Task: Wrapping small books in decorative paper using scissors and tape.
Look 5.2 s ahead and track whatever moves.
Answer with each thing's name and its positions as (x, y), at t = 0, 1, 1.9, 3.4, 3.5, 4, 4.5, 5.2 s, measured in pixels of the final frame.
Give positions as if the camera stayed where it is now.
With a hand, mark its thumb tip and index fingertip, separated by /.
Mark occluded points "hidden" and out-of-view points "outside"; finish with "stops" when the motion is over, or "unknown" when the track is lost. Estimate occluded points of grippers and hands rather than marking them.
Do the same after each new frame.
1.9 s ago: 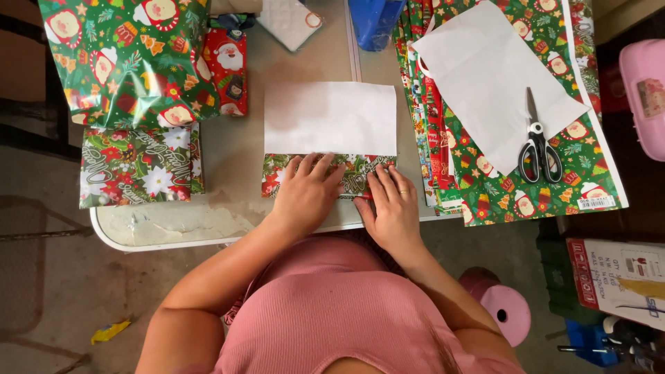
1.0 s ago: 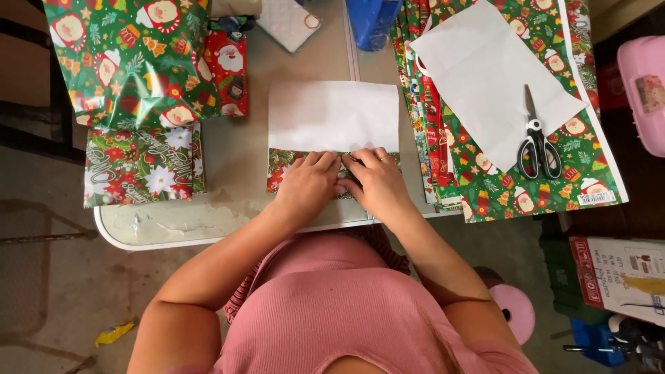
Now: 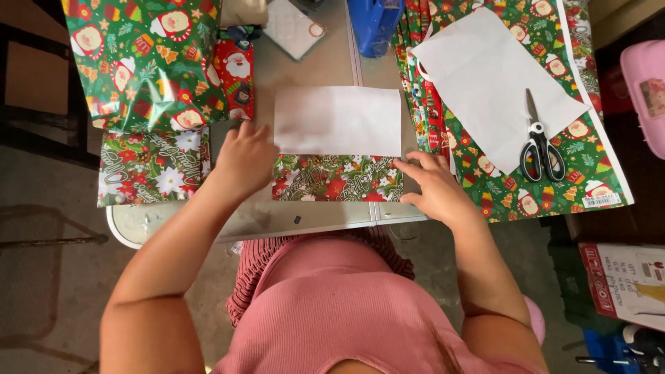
red and white floral Christmas wrapping paper sheet: (338, 144) (343, 160) (325, 155) (337, 161) (336, 161) (332, 160) stops
left hand: (277, 173)/(274, 150) (389, 159)/(389, 163) (294, 215)/(299, 199) (286, 176)/(276, 159) (285, 174)/(284, 169) (278, 181)/(279, 175) (291, 190)/(278, 175) (312, 199)/(274, 177)
right hand: (403, 201)/(397, 164) (442, 165)/(455, 147) (398, 190)/(396, 191) (370, 152)/(365, 145) (353, 166)/(347, 149) (340, 176)/(337, 159) (331, 189)/(327, 164) (331, 205)/(324, 166)

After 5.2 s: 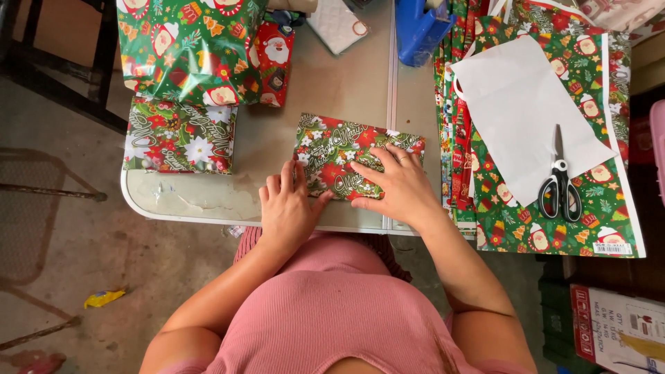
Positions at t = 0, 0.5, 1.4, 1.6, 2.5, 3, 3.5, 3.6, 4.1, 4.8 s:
red and white floral Christmas wrapping paper sheet: (359, 161) (358, 160) (361, 159) (361, 160) (357, 162) (357, 161) (357, 159) (357, 159) (352, 195) (351, 192)
left hand: (334, 196)/(298, 167) (316, 180)/(296, 168) (326, 184)/(320, 158) (323, 196)/(320, 154) (297, 191)/(298, 172) (328, 176)/(322, 158) (330, 188)/(335, 148) (327, 189)/(332, 155) (313, 233)/(318, 227) (308, 228)/(311, 224)
right hand: (351, 205)/(351, 164) (351, 205)/(352, 165) (322, 188)/(325, 163) (331, 195)/(339, 164) (422, 210)/(414, 184) outside/(447, 7) outside/(442, 5) (451, 1)/outside (388, 204)/(394, 165) (381, 201)/(380, 161)

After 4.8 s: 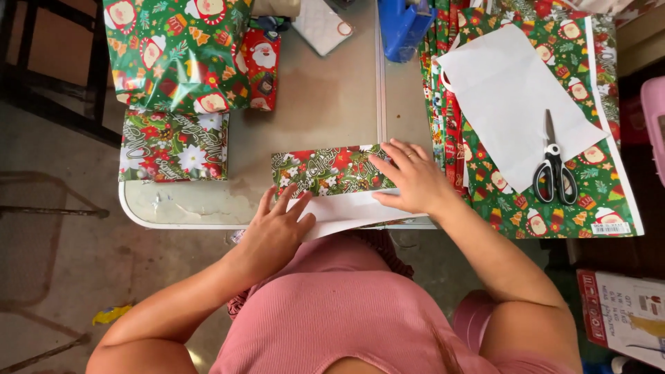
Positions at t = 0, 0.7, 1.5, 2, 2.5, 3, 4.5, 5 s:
red and white floral Christmas wrapping paper sheet: (343, 189) (352, 170) (370, 162) (383, 153) (365, 119) (360, 179) (350, 177) (352, 173)
left hand: (303, 227)/(305, 224) (297, 164)/(295, 152) (357, 99)/(348, 73) (326, 168)/(340, 107) (317, 145)/(307, 114) (314, 238)/(310, 208) (347, 140)/(355, 132) (357, 137)/(368, 132)
right hand: (374, 196)/(370, 157) (404, 142)/(403, 143) (395, 150)/(417, 161) (419, 143)/(431, 150) (435, 154)/(432, 145) (406, 228)/(408, 217) (412, 179)/(404, 162) (418, 153)/(420, 136)

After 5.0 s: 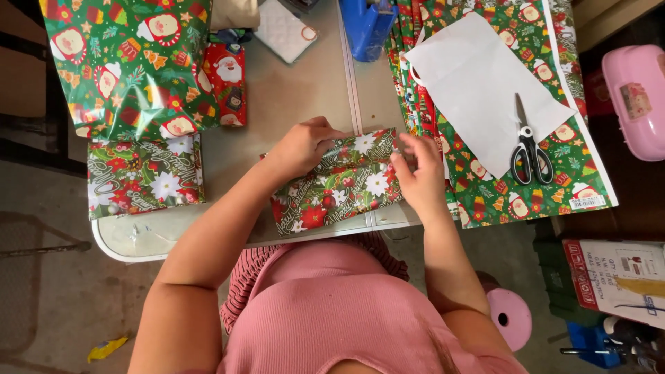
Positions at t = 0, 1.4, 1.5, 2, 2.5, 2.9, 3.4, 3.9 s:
red and white floral Christmas wrapping paper sheet: (335, 181) (337, 148) (336, 146) (337, 145) (334, 146) (334, 147) (336, 147) (341, 151)
left hand: (335, 143)/(345, 137) (338, 115)/(344, 114) (337, 112)/(343, 113) (355, 158)/(343, 121) (343, 192)/(342, 123) (295, 203)/(288, 136) (301, 161)/(288, 113) (306, 142)/(304, 111)
right hand: (397, 154)/(398, 137) (329, 168)/(328, 155) (332, 177)/(330, 160) (349, 189)/(356, 190) (353, 185)/(364, 171) (399, 174)/(409, 172) (407, 175)/(406, 165) (505, 164)/(516, 160)

